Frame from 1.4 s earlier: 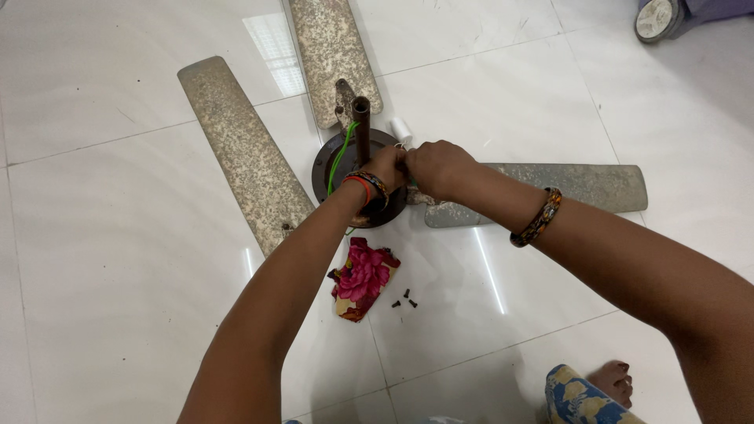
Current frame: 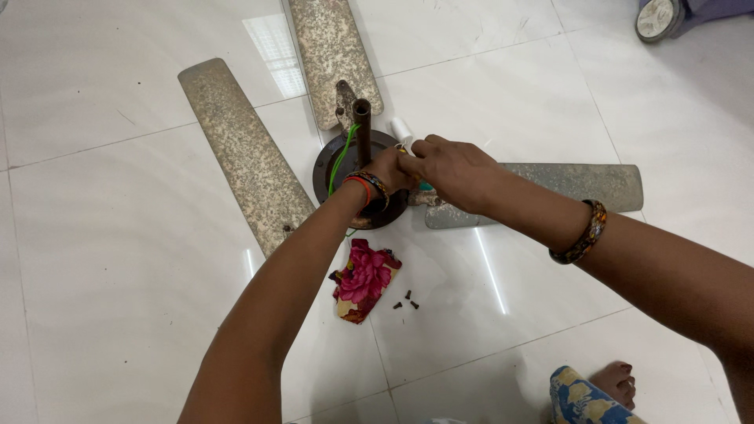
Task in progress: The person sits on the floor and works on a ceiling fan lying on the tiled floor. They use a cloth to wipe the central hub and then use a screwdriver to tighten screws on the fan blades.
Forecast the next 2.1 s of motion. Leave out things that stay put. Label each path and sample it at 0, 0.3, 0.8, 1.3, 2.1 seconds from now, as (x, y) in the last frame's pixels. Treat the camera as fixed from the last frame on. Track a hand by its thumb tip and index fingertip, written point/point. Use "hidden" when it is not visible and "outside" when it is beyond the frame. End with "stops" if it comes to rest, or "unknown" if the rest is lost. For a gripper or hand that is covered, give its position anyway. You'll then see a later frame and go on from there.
left hand: (417, 185)/(412, 181) (419, 177)/(424, 174) (421, 178)/(423, 170) (419, 179)/(419, 175) (421, 180)/(426, 165)
right hand: (429, 178)/(413, 167) (434, 172)/(428, 155) (437, 173)/(415, 158) (431, 171)/(428, 153) (426, 174)/(413, 156)

